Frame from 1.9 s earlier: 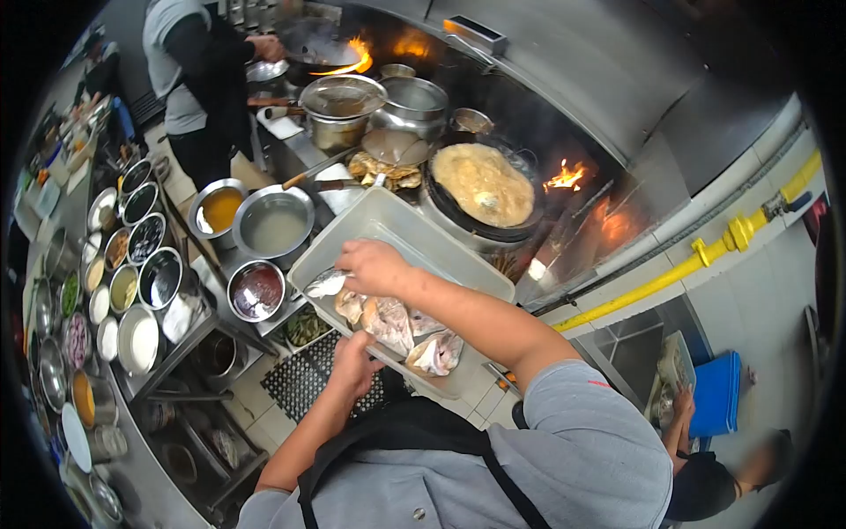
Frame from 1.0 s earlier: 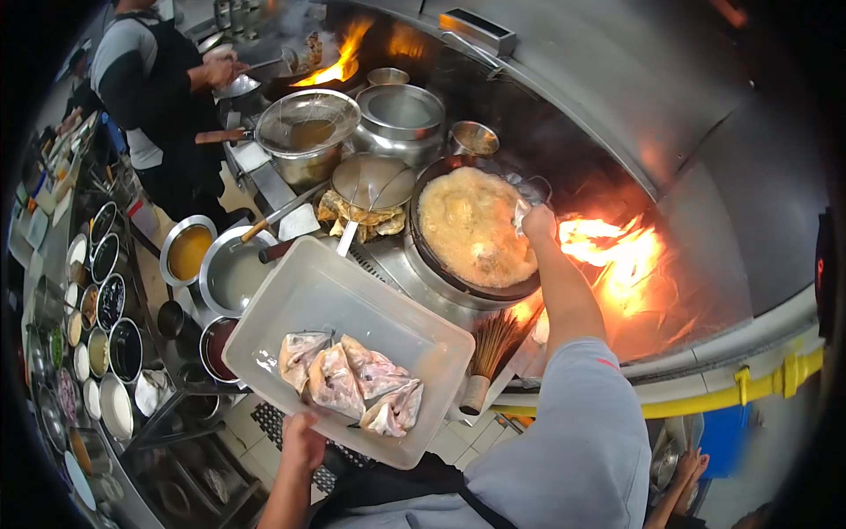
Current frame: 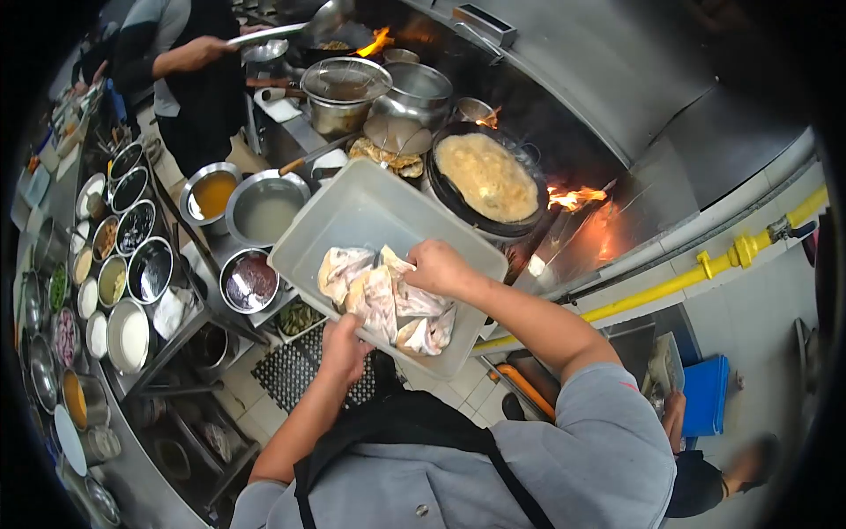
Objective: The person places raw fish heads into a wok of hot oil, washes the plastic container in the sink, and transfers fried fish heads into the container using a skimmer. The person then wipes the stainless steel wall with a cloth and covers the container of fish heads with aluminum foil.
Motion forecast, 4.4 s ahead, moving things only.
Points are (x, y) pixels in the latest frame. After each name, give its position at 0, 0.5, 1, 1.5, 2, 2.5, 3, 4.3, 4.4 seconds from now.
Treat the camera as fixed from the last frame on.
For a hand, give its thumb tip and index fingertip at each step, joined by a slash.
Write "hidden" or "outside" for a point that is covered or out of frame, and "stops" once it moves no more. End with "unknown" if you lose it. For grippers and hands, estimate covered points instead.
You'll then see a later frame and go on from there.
translucent plastic container: (387, 264) (397, 232) (378, 245) (375, 257) (401, 270) (425, 239) (403, 233) (374, 252) (378, 253)
raw fish head: (412, 287) (496, 157) (493, 151) hidden hidden hidden hidden hidden hidden
raw fish head: (342, 271) (342, 271) (342, 271) (342, 271) (349, 279) (451, 206) (534, 146) hidden hidden
left hand: (358, 316)/(366, 301) (373, 280)/(373, 268) (365, 301)/(361, 293) (351, 308)/(354, 295) (374, 321)/(377, 303) (395, 282)/(400, 273) (377, 277)/(383, 271) (354, 304)/(363, 293) (355, 307)/(364, 295)
right hand: (410, 276)/(416, 269) (507, 149)/(510, 153) (505, 136)/(503, 136) (550, 135)/(547, 144) (371, 271)/(361, 250) (477, 208)/(482, 195) (549, 149)/(554, 139) (444, 235)/(452, 227) (397, 280)/(422, 275)

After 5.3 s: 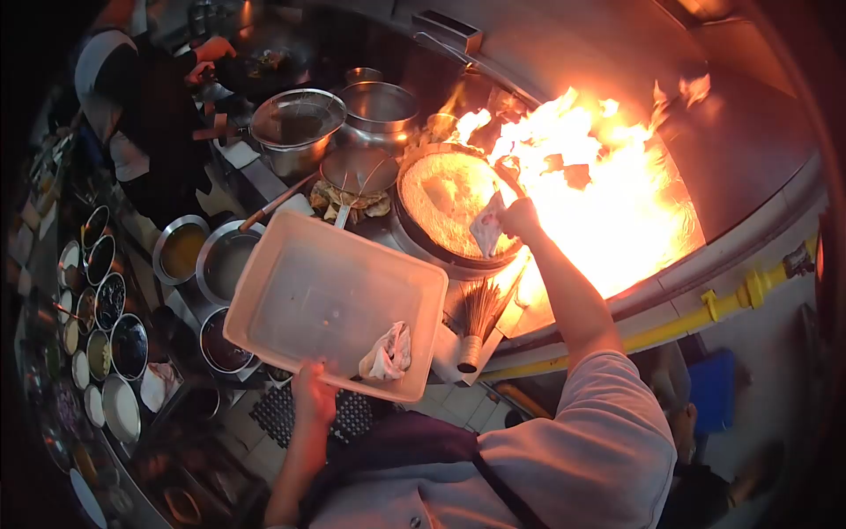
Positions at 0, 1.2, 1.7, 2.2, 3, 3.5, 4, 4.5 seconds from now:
translucent plastic container: (336, 304) (284, 365) (308, 360) (317, 332) (304, 340) (313, 346) (360, 304) (375, 277)
raw fish head: (387, 354) (345, 409) (360, 409) (487, 236) hidden hidden hidden hidden
small raw fish scrap: hidden hidden hidden (358, 390) (358, 390) (358, 420) (362, 380) (464, 250)
left hand: (317, 367)/(316, 358) (277, 426)/(273, 419) (288, 419)/(288, 413) (293, 393)/(291, 383) (284, 405)/(285, 398) (287, 411)/(287, 399) (327, 368)/(325, 350) (352, 331)/(347, 320)
right hand: (500, 216)/(506, 225) (356, 419)/(338, 396) (378, 428)/(365, 406) (486, 245)/(500, 254) (445, 288)/(448, 283) (368, 415)/(358, 403) (379, 384)/(369, 376) (483, 239)/(479, 239)

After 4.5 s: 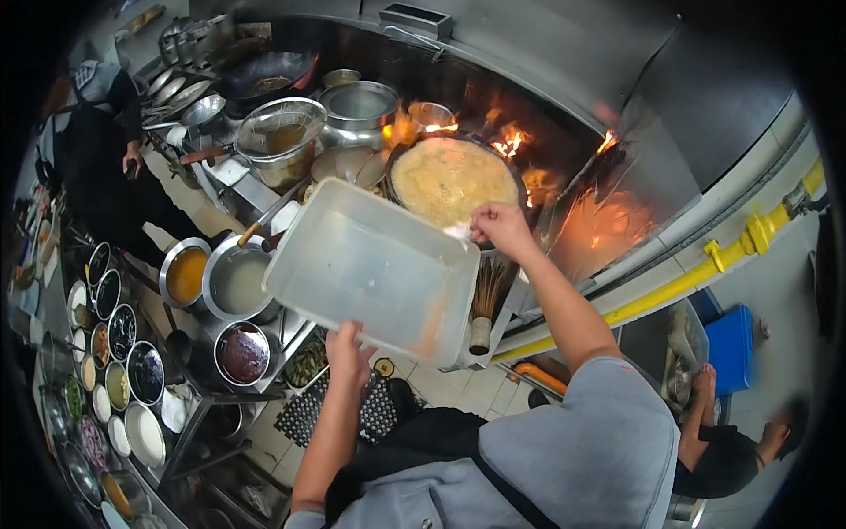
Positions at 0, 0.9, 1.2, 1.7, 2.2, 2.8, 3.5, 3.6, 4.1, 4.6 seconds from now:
translucent plastic container: (373, 270) (380, 381) (468, 409) (605, 438) (659, 362) (638, 291) (643, 300) (640, 297) (641, 276) (620, 298)
chrome faucet lever: hidden hidden hidden hidden (698, 307) (659, 264) (650, 255) stops
left hand: (356, 326)/(352, 316) (353, 437)/(353, 427) (412, 466)/(423, 455) (557, 439)/(552, 441) (650, 377)/(640, 368) (633, 296)/(616, 285) (640, 297)/(630, 277) (638, 296)/(630, 275) (641, 288)/(637, 264) (614, 294)/(601, 281)
right hand: (476, 218)/(472, 219) (474, 409)/(471, 405) (536, 451)/(521, 445) (655, 430)/(640, 436) (685, 383)/(676, 374) (664, 270)/(655, 273) (655, 270)/(652, 268) stops

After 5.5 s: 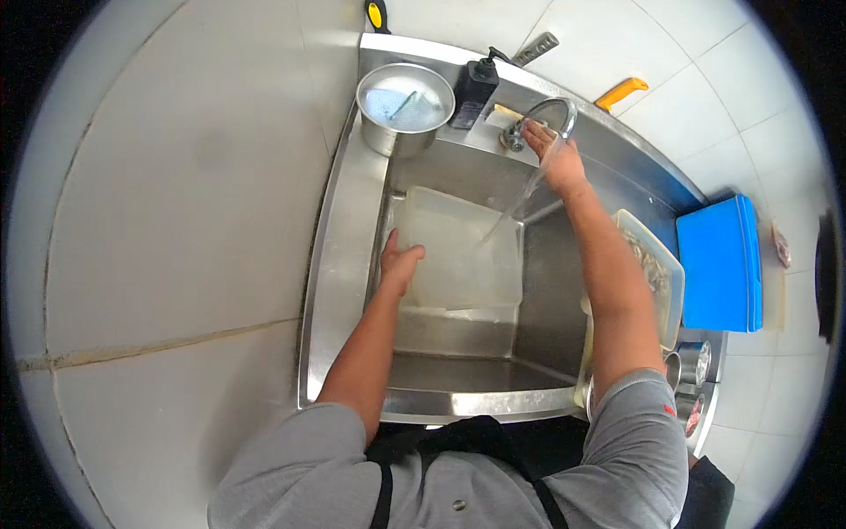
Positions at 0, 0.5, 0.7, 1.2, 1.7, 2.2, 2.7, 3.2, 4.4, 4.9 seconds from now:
translucent plastic container: (460, 251) (457, 278) (459, 319) (490, 360) (437, 490) (449, 504) outside outside outside outside
left hand: (418, 251)/(397, 231) (467, 303)/(446, 261) (471, 391)/(469, 344) outside/(324, 522) outside outside outside outside outside outside
right hand: (545, 150)/(528, 126) (489, 246)/(478, 262) (541, 295)/(513, 307) (600, 379)/(569, 382) outside/(501, 518) outside/(516, 519) outside outside (201, 507)/(203, 501) (185, 521)/(181, 513)

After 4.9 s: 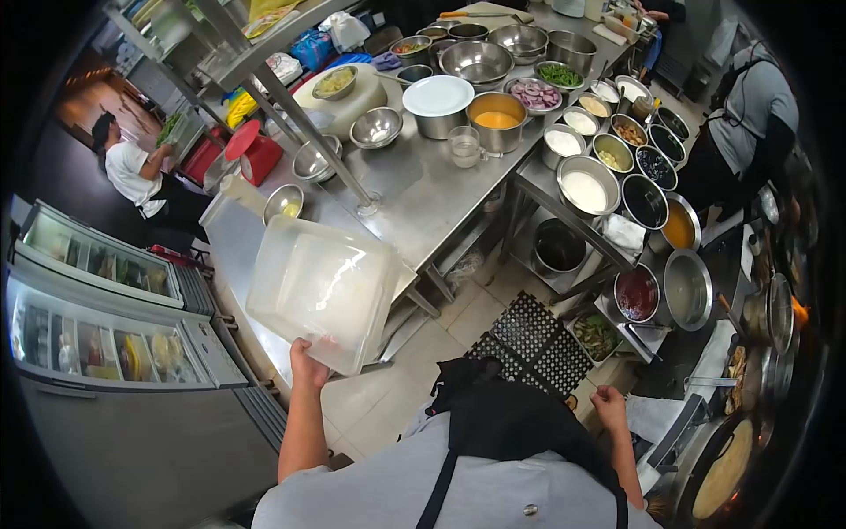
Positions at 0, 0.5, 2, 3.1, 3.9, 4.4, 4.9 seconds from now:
translucent plastic container: (321, 294) (361, 259) (771, 462) hidden hidden hidden hidden
fine mesh strainer with wire handle: (751, 380) (751, 380) (751, 380) (751, 380) (778, 403) (793, 314) (784, 318)
left hand: (308, 341)/(318, 331) (313, 335)/(303, 293) (744, 419)/(760, 373) (515, 191)/(507, 163) (743, 339)/(741, 323) (750, 356)/(745, 357) (738, 364)/(736, 363)
right hand: (594, 396)/(600, 391) (589, 382)/(595, 375) (613, 489)/(617, 483) (675, 385)/(673, 391) (717, 422)/(719, 424) (768, 323)/(766, 322) (768, 320)/(766, 327)

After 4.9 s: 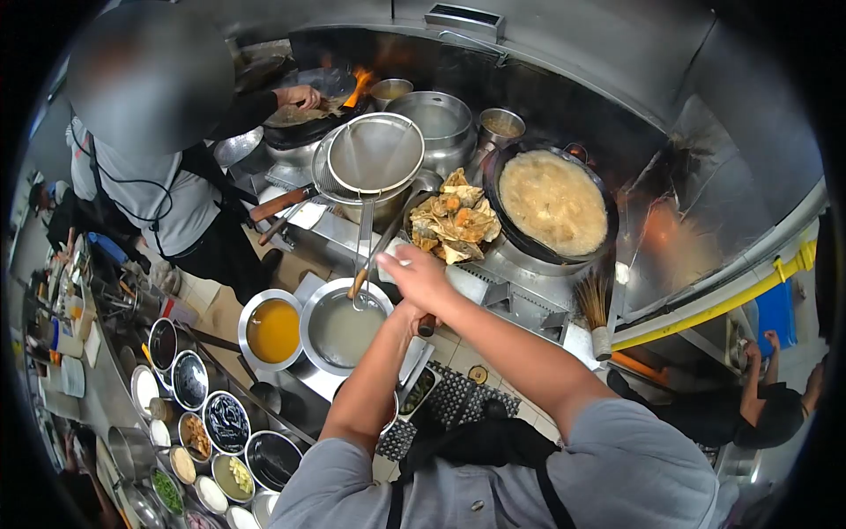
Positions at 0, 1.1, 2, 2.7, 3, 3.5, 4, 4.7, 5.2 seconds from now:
perforated steel skimmer: (452, 221) outside hidden outside (440, 442) (452, 237) (449, 226) stops
pile of fried fish heads: (453, 218) outside stops
left hand: (446, 292)/(446, 297) outside outside outside (504, 513)/(499, 508) (481, 291)/(474, 297) (419, 276)/(432, 283) (452, 510)/(448, 503) outside
right hand: (387, 263)/(395, 254) outside outside outside (533, 437)/(536, 433) (592, 408)/(595, 410) (579, 432)/(581, 432) (593, 441)/(594, 436) (551, 433)/(559, 430)

